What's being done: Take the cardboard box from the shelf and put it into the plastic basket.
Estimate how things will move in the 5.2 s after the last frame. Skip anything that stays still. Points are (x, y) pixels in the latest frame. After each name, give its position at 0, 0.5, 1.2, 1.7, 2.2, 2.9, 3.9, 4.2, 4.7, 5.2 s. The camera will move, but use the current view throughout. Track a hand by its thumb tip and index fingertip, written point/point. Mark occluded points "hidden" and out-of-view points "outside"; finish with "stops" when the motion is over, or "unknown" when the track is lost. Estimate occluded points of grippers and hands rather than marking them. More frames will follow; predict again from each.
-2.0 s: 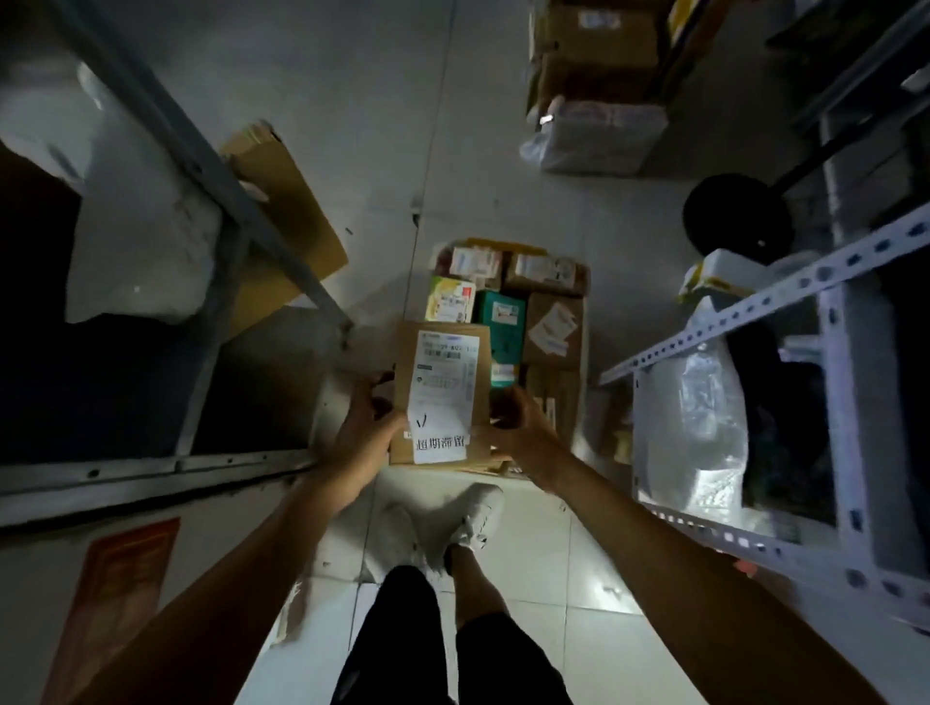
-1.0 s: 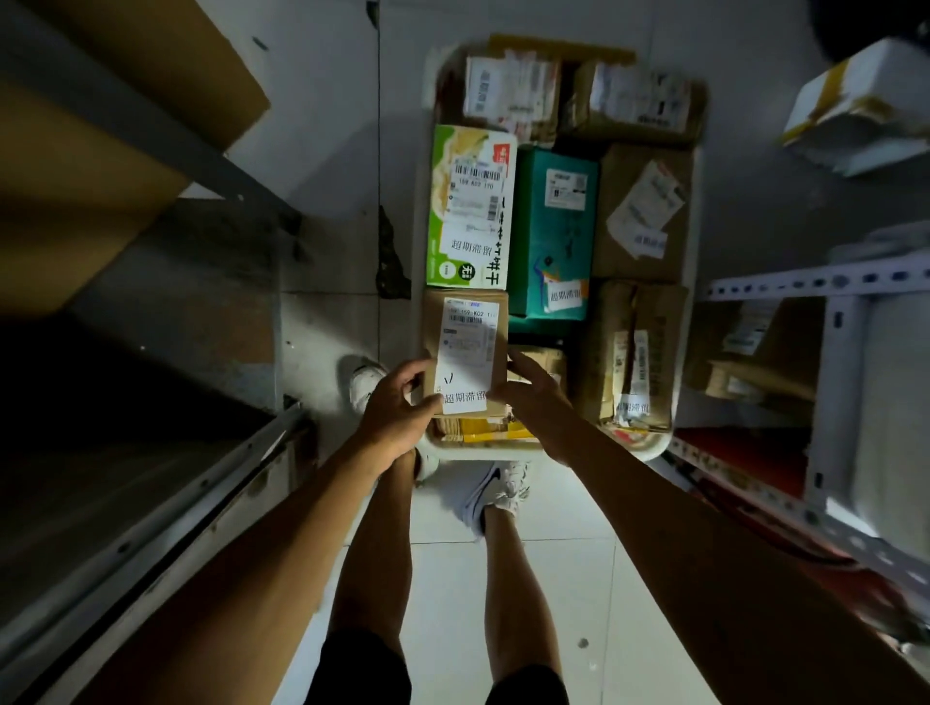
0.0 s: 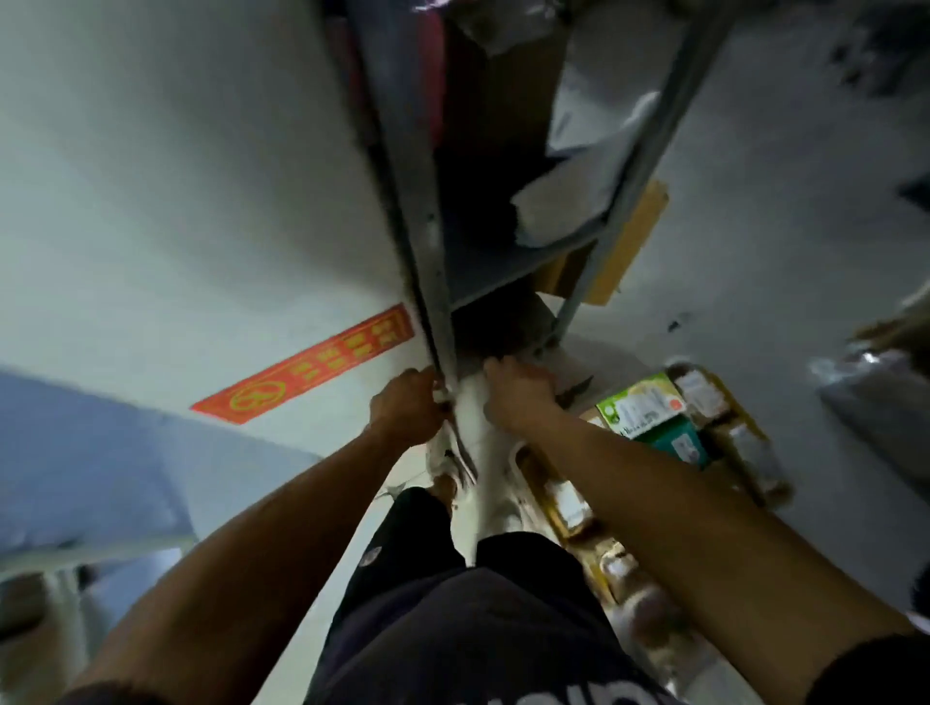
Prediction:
narrow cardboard box with torn label: hidden hidden hidden hidden hidden hidden hidden hidden outside (217, 242)
left hand: (440, 407)/(442, 376) (36, 616)/(31, 563) unknown
right hand: (485, 401)/(490, 372) (119, 540)/(99, 508) unknown

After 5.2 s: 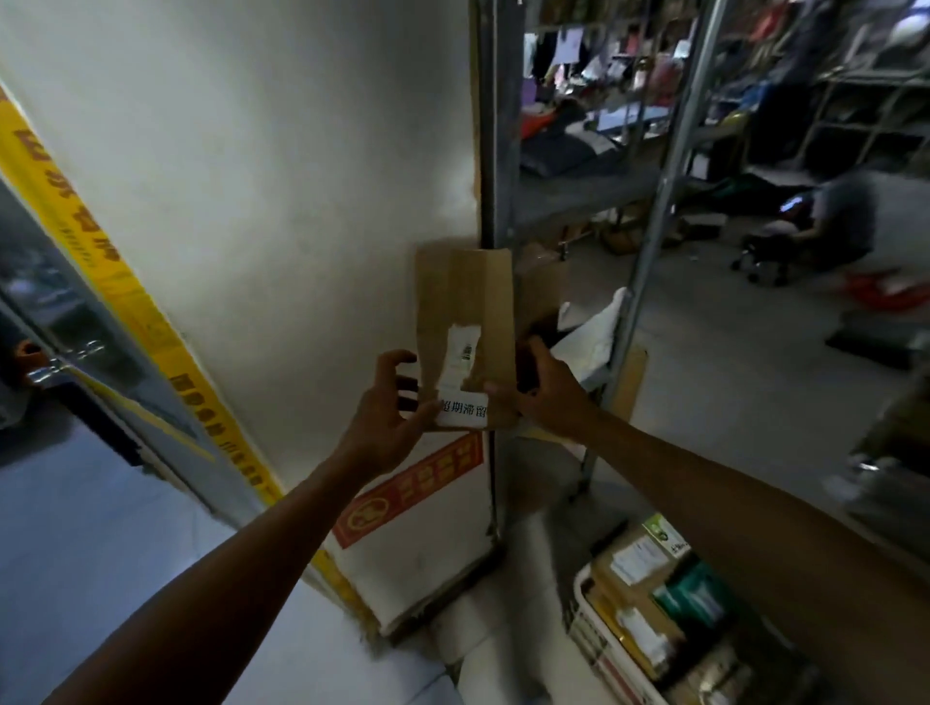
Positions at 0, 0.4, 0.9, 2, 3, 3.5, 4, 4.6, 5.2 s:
narrow cardboard box with torn label: (465, 339) (582, 326) (704, 349) (670, 633) (663, 634) (671, 632) (664, 636) stops
left hand: (440, 395)/(417, 357) (557, 361)/(542, 328) (665, 373)/(661, 337) (646, 612)/(650, 603) (646, 618)/(643, 614) (644, 628)/(648, 626) (629, 593)/(644, 589) (580, 457)/(589, 446) (346, 608)/(347, 570)
right hand: (485, 380)/(502, 346) (598, 362)/(617, 349) (706, 381)/(734, 385) (665, 648)/(675, 656) (643, 654)/(662, 660) (646, 641)/(667, 639) (660, 646)/(677, 644) (637, 498)/(637, 479) (451, 536)/(428, 518)

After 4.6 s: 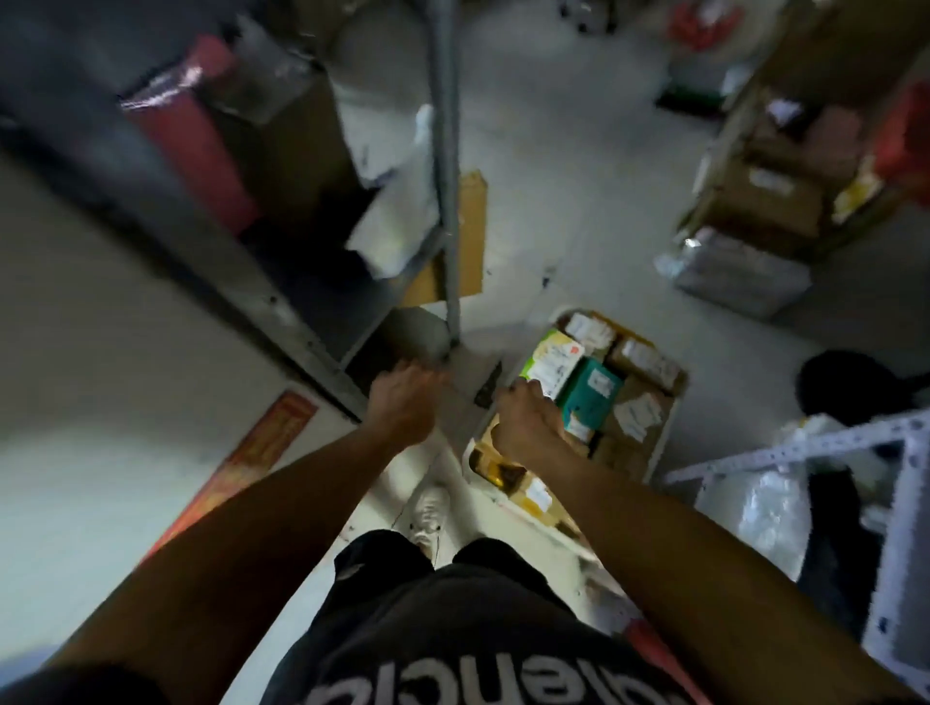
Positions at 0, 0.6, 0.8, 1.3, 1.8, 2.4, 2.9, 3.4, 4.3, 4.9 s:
left hand: (428, 401)/(438, 378) outside outside unknown
right hand: (503, 426)/(501, 397) (273, 602)/(235, 586) outside unknown

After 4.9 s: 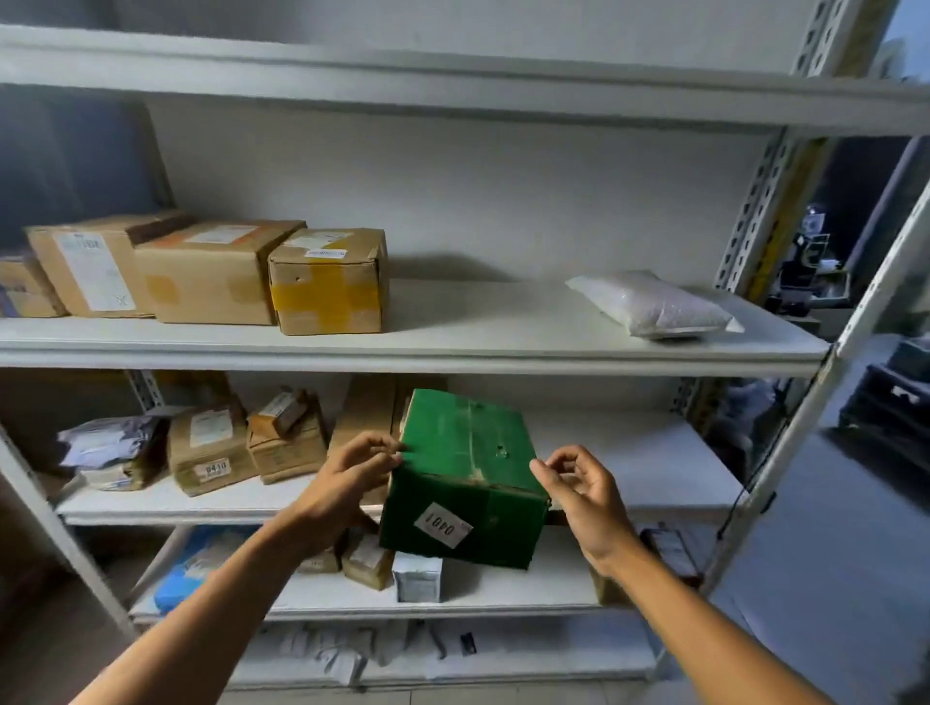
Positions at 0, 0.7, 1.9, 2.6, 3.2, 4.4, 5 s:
green cardboard box with brown underside: (465, 477) (465, 437) (505, 282) stops
cardboard box with yellow tape: (330, 279) (330, 279) (330, 279) (325, 276) (325, 276) (350, 312) (345, 325)
left hand: (398, 461)/(398, 460) (365, 466)/(373, 451) (378, 327)/(369, 309) (305, 301)/(282, 278) (305, 301)/(284, 264) (282, 307)/(299, 325) (289, 338)/(310, 352)
right hand: (532, 469)/(548, 477) (543, 487)/(546, 441) (490, 324)/(517, 292) (361, 305)/(395, 282) (337, 307)/(373, 277) (405, 293)/(409, 309) (393, 321)/(375, 341)

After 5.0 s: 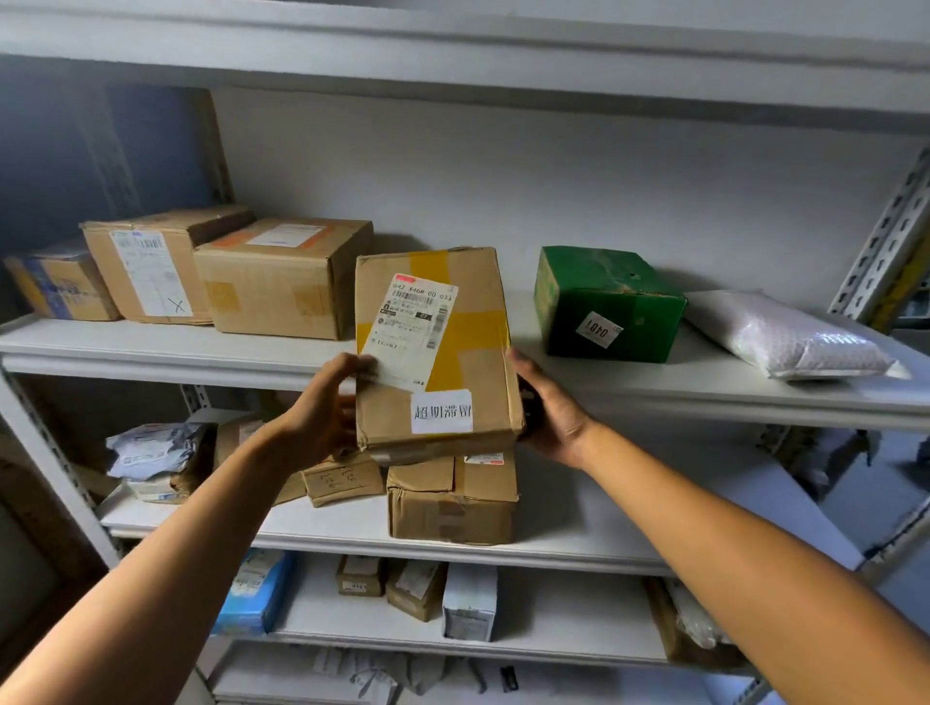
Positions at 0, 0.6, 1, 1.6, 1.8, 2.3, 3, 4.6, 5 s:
cardboard box with yellow tape: (434, 353) (491, 499) (663, 605) outside outside hidden hidden hidden hidden
left hand: (375, 370)/(387, 378) (432, 498)/(437, 467) (600, 568)/(603, 545) outside outside unknown
right hand: (501, 356)/(468, 373) (550, 494)/(542, 479) (746, 637)/(721, 607) outside unknown

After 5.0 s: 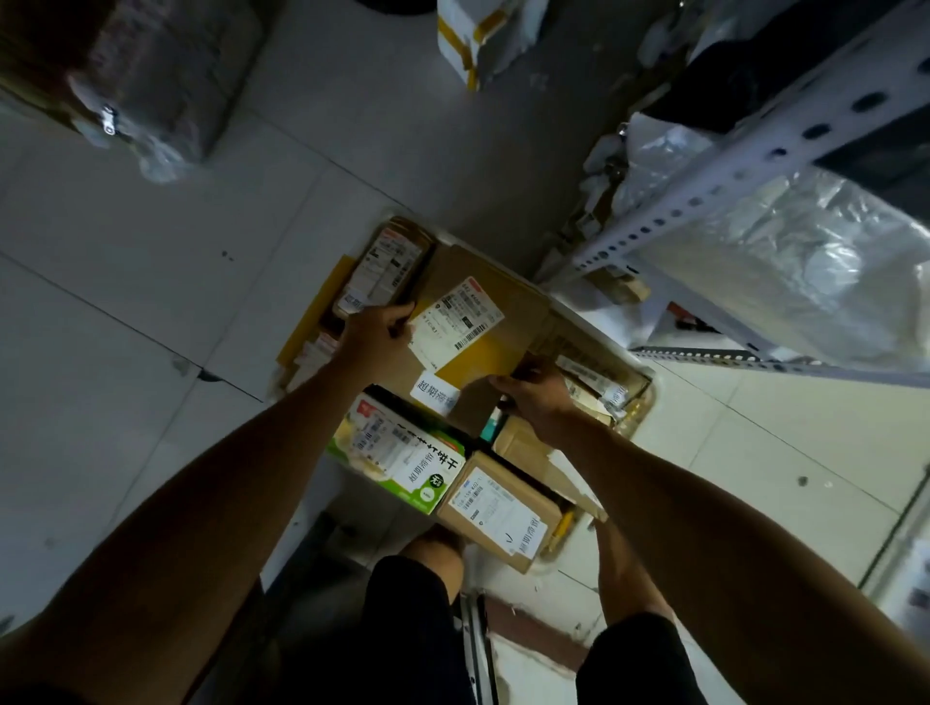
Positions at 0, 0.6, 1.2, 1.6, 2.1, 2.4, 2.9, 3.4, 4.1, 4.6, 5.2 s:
left hand: (412, 330)/(408, 304) (436, 484)/(462, 408) outside outside outside unknown
right hand: (488, 382)/(507, 364) (583, 459)/(578, 397) outside outside outside unknown

